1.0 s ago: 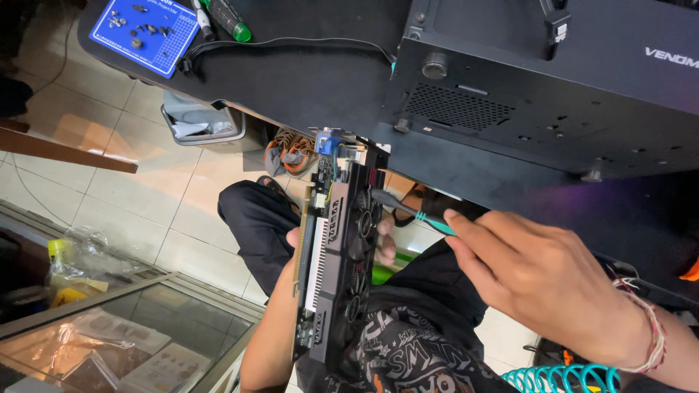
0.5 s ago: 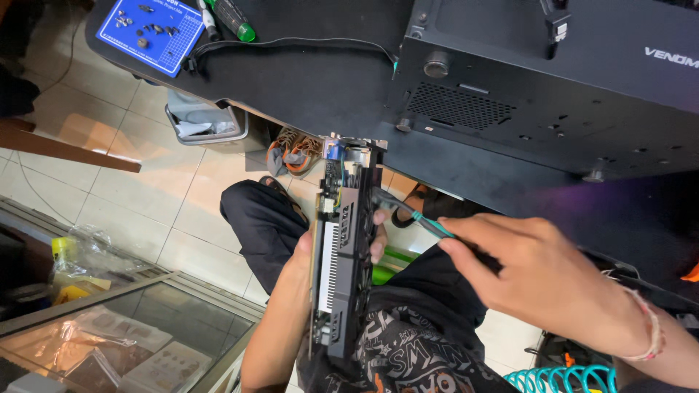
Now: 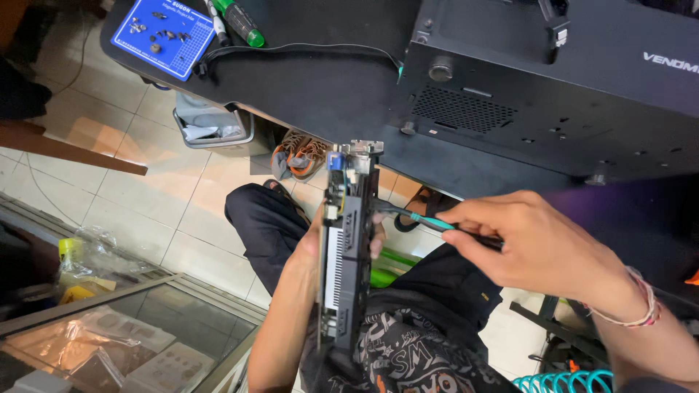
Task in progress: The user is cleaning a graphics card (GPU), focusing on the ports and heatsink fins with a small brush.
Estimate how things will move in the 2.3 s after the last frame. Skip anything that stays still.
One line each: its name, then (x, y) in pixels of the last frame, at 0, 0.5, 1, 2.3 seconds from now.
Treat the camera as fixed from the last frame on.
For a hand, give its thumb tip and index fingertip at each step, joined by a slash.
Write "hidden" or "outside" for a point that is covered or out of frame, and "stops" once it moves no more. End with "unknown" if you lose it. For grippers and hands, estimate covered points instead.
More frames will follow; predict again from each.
black graphics card: (348, 247) (346, 236) (297, 153) (286, 48)
teal and black toothbrush: (435, 223) (421, 226) (370, 129) (345, 134)
left hand: (312, 252)/(377, 216) (313, 226)/(382, 187) (257, 129)/(310, 116) (280, 90)/(270, 16)
right hand: (449, 243)/(440, 231) (441, 254)/(443, 238) (351, 168)/(365, 164) (344, 154)/(344, 144)

